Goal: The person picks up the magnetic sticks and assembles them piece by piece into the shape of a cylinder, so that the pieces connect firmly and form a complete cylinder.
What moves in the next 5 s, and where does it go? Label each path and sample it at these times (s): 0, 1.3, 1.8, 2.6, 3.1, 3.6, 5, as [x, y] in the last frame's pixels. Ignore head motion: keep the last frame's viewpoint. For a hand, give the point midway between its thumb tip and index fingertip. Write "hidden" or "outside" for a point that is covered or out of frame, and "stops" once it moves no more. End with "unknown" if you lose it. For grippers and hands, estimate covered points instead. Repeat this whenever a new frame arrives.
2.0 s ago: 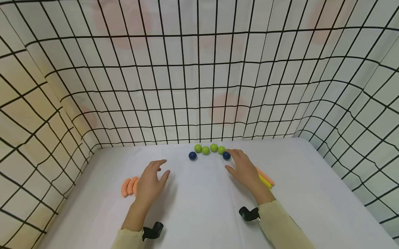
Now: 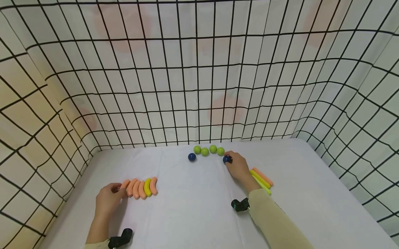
dark blue magnetic ball: [227, 159] [226, 162] [223, 163] [216, 168] [212, 172] [212, 172] [209, 179]
curved pink magnetic stick: [124, 186] [149, 164] [182, 165] [198, 169] stops
left hand: [126, 187] [153, 164] [184, 164] [199, 169] stops
right hand: [228, 158] [228, 160] [225, 161] [219, 167] [214, 171] [215, 171] [210, 178]

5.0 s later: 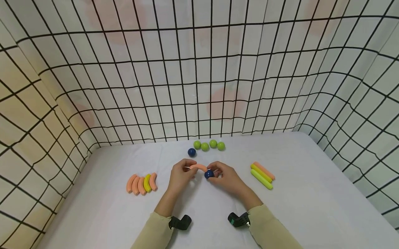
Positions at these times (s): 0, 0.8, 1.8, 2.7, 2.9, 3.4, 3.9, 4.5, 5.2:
curved pink magnetic stick: [199, 167] [203, 168] [219, 166] stops
left hand: [200, 165] [205, 165] [196, 159] [172, 162] [163, 161] [143, 161] [127, 169] [129, 178] [131, 179]
right hand: [210, 173] [208, 170] [221, 164] stops

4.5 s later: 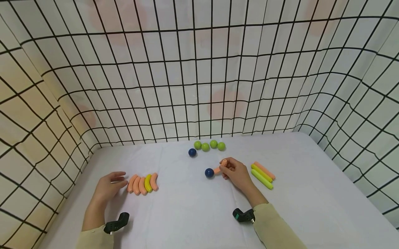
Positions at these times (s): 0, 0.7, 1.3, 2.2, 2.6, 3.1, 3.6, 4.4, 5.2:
curved pink magnetic stick: [130, 184] [130, 184] [129, 182] [126, 178] [128, 172] [141, 166] [155, 165] [176, 166] [192, 168]
left hand: [130, 178] [132, 179] [133, 179] [132, 174] [133, 167] [144, 162] [159, 159] [179, 158] [194, 162]

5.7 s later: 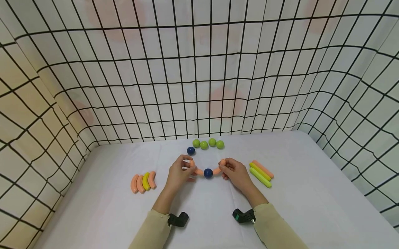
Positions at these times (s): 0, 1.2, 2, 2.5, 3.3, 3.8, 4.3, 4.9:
dark blue magnetic ball: [208, 173] [208, 173] [209, 173] [211, 173] [217, 175] stops
curved pink magnetic stick: [220, 168] [220, 168] [220, 168] [221, 166] [222, 163] [222, 162] [221, 161] [217, 159]
curved pink magnetic stick: [195, 169] [195, 169] [196, 170] [198, 172] [205, 176] [205, 177] [206, 177] [210, 181]
left hand: [197, 163] [197, 163] [198, 164] [199, 167] [203, 170] [204, 172] [204, 174] [204, 176]

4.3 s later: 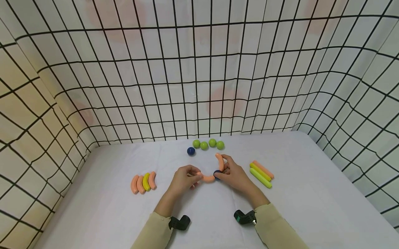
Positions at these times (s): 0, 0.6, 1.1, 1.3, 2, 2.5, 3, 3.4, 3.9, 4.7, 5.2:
curved pink magnetic stick: [221, 162] [217, 160] [215, 161] [215, 161] [214, 162] [213, 162] stops
dark blue magnetic ball: [191, 151] [191, 151] [191, 151] [191, 151] [192, 152] [193, 157] [199, 159] [201, 160] stops
left hand: [204, 174] [204, 176] [198, 165] [195, 157] [200, 151] [198, 155] [204, 158] stops

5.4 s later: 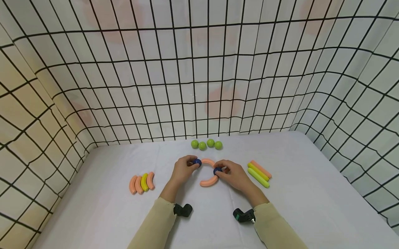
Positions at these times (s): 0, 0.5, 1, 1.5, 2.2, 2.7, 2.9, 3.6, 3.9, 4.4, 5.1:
green magnetic ball: [195, 144] [195, 144] [195, 144] [195, 144] [195, 144] [195, 144] [194, 144] [194, 146] [193, 147] [191, 149] [191, 160]
left hand: [201, 161] [200, 160] [197, 152] [195, 145] [198, 143] [197, 142] [198, 142] [197, 145] [196, 145] [193, 147] [193, 157]

